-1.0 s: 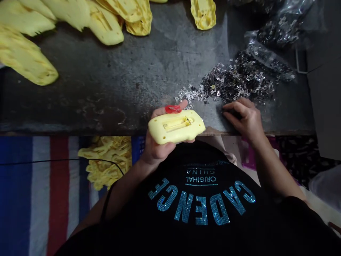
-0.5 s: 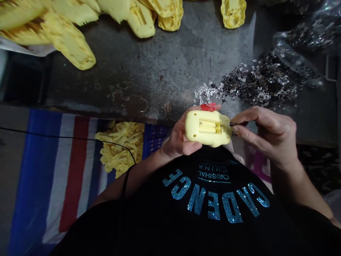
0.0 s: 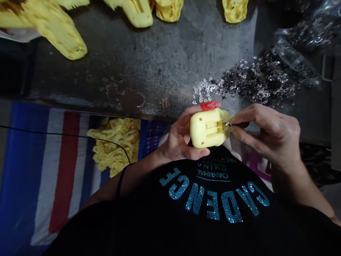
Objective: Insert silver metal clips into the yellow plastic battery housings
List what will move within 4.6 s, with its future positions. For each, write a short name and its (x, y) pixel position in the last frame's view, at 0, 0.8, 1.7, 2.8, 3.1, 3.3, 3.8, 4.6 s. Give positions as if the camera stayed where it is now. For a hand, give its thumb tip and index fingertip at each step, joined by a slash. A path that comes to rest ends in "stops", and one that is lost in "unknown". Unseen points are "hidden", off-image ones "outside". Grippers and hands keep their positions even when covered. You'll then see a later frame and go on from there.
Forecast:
yellow plastic battery housing: (210, 128) (212, 128) (229, 131) (193, 118) (185, 115) (190, 116) (203, 116) (215, 124)
small silver metal clip: hidden hidden hidden hidden hidden hidden (230, 107) (225, 116)
left hand: (207, 160)/(209, 109) (215, 164)/(209, 109) (226, 164)/(238, 122) (188, 122)/(191, 97) (179, 116)/(178, 96) (186, 117)/(184, 96) (201, 120)/(199, 97) (214, 128)/(216, 110)
right hand: (232, 128)/(229, 129) (226, 130)/(223, 134) (227, 131)/(227, 107) (222, 116)/(223, 105) (217, 113)/(218, 116) (227, 112)/(226, 114) (233, 108)/(234, 111) (228, 114)/(228, 120)

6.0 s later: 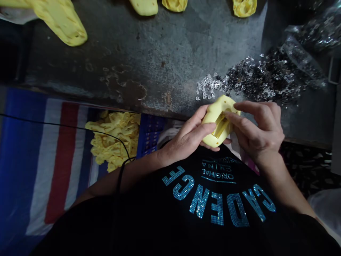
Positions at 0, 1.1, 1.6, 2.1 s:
left hand: (220, 123)/(222, 110) (220, 126)/(224, 110) (223, 133)/(224, 104) (220, 127)/(218, 117)
right hand: (232, 122)/(223, 115) (233, 125)/(223, 122) (226, 122)/(226, 99) (229, 122)/(249, 99)

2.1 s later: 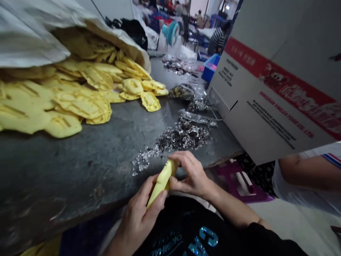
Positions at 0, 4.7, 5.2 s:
white cardboard sheet with red stripe: (280, 78) (164, 31) (162, 53)
right hand: (166, 181)/(167, 160) (183, 57)/(184, 55) (175, 72)/(178, 67)

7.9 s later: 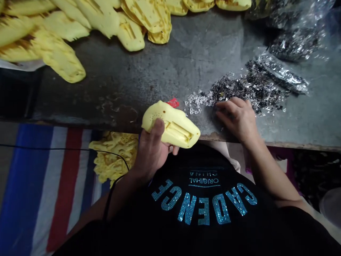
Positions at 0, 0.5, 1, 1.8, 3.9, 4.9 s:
yellow plastic battery housing: (170, 125) (192, 127) (195, 132) (206, 129) (205, 136) (203, 135)
small silver metal clip: hidden hidden hidden (236, 125) hidden (224, 124)
left hand: (164, 116)/(172, 117) (189, 127)/(187, 124) (185, 117)/(190, 119) (198, 124)/(199, 121) (205, 153)/(200, 128) (204, 141)/(197, 126)
right hand: (218, 110)/(216, 108) (260, 120)/(260, 113) (256, 125)/(255, 124) (239, 132)/(237, 128) unknown

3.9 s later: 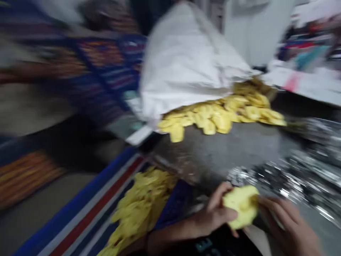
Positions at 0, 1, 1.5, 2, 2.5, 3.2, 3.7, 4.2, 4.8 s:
yellow plastic battery housing: (241, 206) (240, 203) (246, 203) (249, 207) (247, 207) (240, 201) (236, 201) (236, 203) (239, 203)
small silver metal clip: hidden (258, 200) (270, 206) (275, 211) (267, 207) hidden hidden hidden (255, 202)
left hand: (242, 222)/(236, 196) (242, 209)/(235, 193) unknown

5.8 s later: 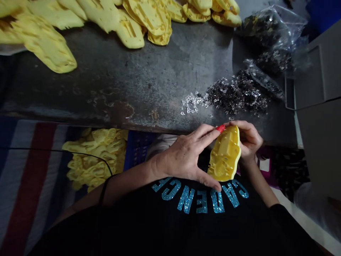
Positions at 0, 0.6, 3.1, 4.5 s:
yellow plastic battery housing: (225, 154) (227, 147) (194, 116) (196, 122)
white cardboard sheet with red stripe: (321, 103) (321, 103) outside (306, 81)
left hand: (218, 191)/(227, 131) (218, 185)/(229, 127) (190, 117)/(186, 99) (189, 127)/(184, 106)
right hand: (229, 137)/(230, 124) (235, 131)/(232, 120) (338, 165)/(337, 171) (235, 102)/(239, 88)

